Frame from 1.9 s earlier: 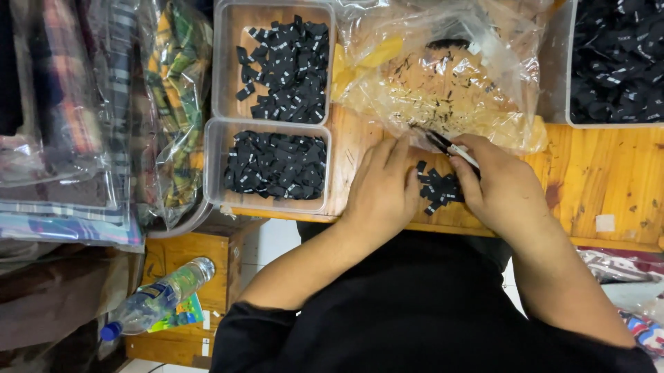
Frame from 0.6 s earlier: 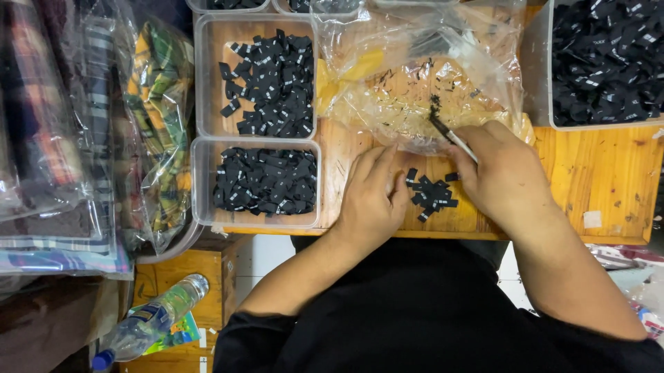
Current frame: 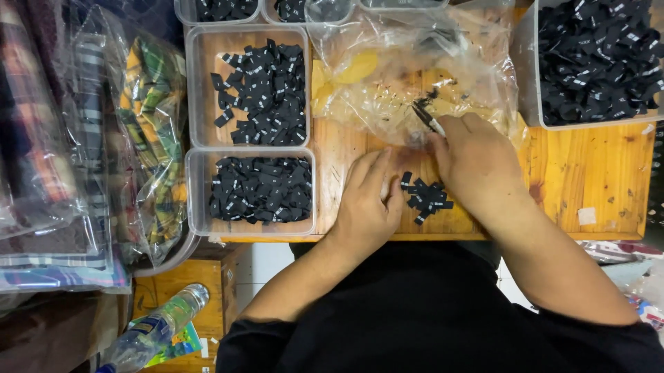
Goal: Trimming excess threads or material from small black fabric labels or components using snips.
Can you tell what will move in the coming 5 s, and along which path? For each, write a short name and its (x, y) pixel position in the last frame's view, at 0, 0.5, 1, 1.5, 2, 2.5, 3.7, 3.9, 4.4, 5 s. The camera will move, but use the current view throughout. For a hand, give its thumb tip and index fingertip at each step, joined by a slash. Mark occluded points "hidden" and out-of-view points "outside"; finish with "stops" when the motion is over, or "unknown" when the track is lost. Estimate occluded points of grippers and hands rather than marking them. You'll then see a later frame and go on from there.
black and silver thread snips: (432, 121) (410, 131) (405, 126) (402, 104) (434, 114) (425, 117) (464, 146) (445, 144) (436, 143) (442, 153)
small black fabric label: (407, 178) (407, 178) (407, 178) (407, 178) (407, 178) (410, 178) (413, 163) (405, 146) (410, 130) (401, 142)
left hand: (396, 177)/(390, 146) (402, 179)/(400, 151) (402, 181)/(402, 153) (405, 183)/(406, 152) (404, 179)/(409, 164) (407, 184)/(411, 174) (415, 179)/(412, 169) (404, 159)/(401, 152) (408, 137)/(407, 127) (399, 141)/(401, 133)
right hand: (433, 139)/(440, 125) (417, 140)/(421, 129) (410, 137)/(414, 124) (405, 120)/(414, 111) (436, 129)/(444, 109) (429, 136)/(430, 112) (450, 160)/(439, 148) (457, 148)/(428, 151) (444, 146)/(432, 140) (437, 159)/(438, 147)

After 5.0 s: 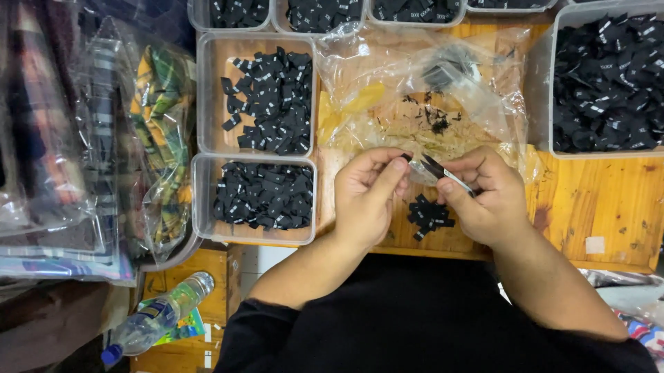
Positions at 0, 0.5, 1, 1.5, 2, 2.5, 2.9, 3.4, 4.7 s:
black and silver thread snips: (446, 174) (436, 177) (438, 177) (437, 177) (437, 179) (437, 180) (437, 180) (442, 169) (465, 169)
small black fabric label: (406, 159) (406, 162) (411, 166) (411, 167) (411, 166) (413, 170) (413, 169) (413, 161) (425, 173)
left hand: (401, 162)/(404, 153) (403, 165)/(403, 159) (410, 167)/(410, 161) (410, 168)/(410, 161) (410, 169)/(410, 162) (413, 170)/(414, 164) (413, 171)/(415, 166) (410, 164)/(413, 156) (426, 179)/(421, 139)

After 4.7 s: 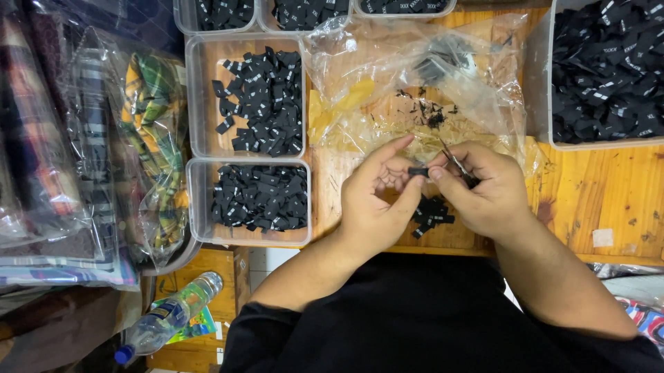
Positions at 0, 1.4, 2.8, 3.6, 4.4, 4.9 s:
black and silver thread snips: (459, 166) (446, 172) (434, 177) stops
left hand: (417, 177)/(409, 137) (402, 165)/(404, 156) (405, 170)/(408, 165) (404, 170)/(408, 167) stops
right hand: (435, 167)/(434, 162) (441, 175)/(435, 153) (432, 184)/(438, 172) stops

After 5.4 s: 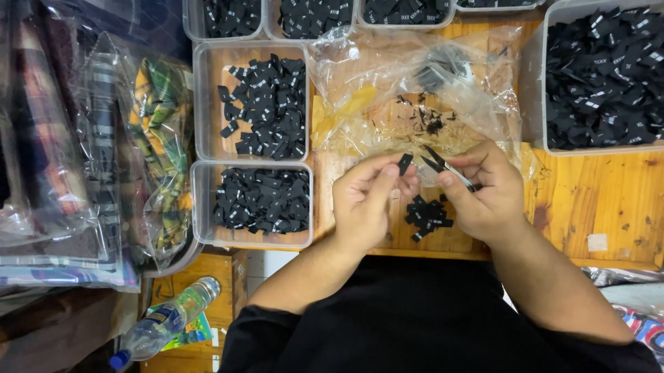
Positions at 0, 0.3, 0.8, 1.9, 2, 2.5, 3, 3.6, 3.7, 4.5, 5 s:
black and silver thread snips: (448, 168) (457, 172) (463, 166) (446, 169) (447, 170) (467, 175) (468, 187) (485, 177) (481, 177) (481, 180) (459, 170)
small black fabric label: hidden hidden hidden hidden hidden hidden hidden hidden (430, 206) (394, 221) (422, 160)
left hand: (392, 167)/(405, 157) (377, 172)/(404, 153) (403, 186)/(406, 167) (391, 236)/(394, 231) (406, 227)/(406, 221) (422, 221)/(433, 204) (423, 217)/(428, 199) (420, 214)/(426, 212) (421, 209)/(428, 206) (414, 220)/(412, 219) (429, 169)/(422, 170)
right hand: (447, 171)/(452, 162) (456, 173)/(460, 157) (463, 174)/(471, 154) (434, 175)/(437, 146) (436, 178)/(439, 146) (464, 179)/(454, 151) (456, 197)/(454, 162) (485, 190)/(472, 158) (483, 188)/(470, 155) (482, 192)/(466, 161) (448, 171)/(439, 148)

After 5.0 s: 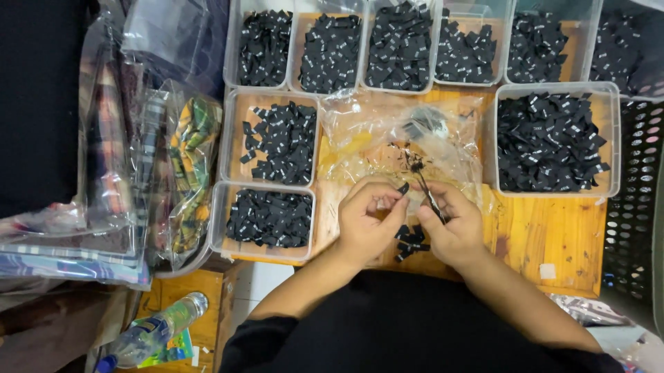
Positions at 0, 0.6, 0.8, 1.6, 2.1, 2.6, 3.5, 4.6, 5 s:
black and silver thread snips: (431, 199) (429, 182) (425, 188) (414, 193) (415, 195) (414, 197) (413, 196) (414, 189) (414, 189)
small black fabric label: (403, 189) (405, 177) (398, 172) (394, 181) stops
left hand: (408, 196)/(402, 196) (406, 180)/(408, 164) (396, 175)/(401, 164) (393, 181)/(395, 178) (395, 184)/(397, 181) (394, 185)/(396, 181) (395, 184)/(397, 181) (392, 184)/(394, 180) (393, 184)/(394, 176)
right hand: (423, 199)/(417, 181) (414, 179)/(413, 173) (411, 187)/(410, 170) (407, 194)/(408, 183) (409, 195)/(409, 185) (410, 197)/(411, 189) (408, 198)/(410, 190) (417, 187)/(414, 181) (411, 190)/(410, 179)

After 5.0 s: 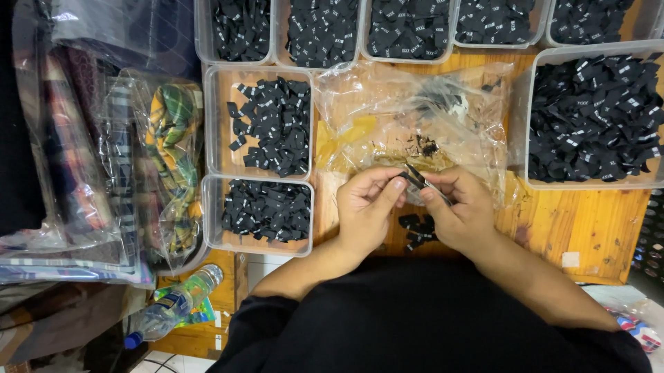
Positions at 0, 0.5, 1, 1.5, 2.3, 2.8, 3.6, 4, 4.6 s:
black and silver thread snips: (426, 183) (424, 188) (425, 189) (442, 188) (442, 186) (443, 187) (444, 186) (442, 187) (439, 190)
small black fabric label: (403, 176) (402, 178) (404, 178) (411, 181) (411, 186) (411, 190) (411, 188) (414, 188) (408, 183)
left hand: (402, 180)/(404, 169) (402, 180)/(405, 175) (402, 181)/(403, 176) (416, 186)/(415, 168) (412, 184)/(417, 177) (414, 193)/(408, 164) (407, 191)/(393, 159) (409, 191)/(398, 154) (404, 184)/(407, 176)

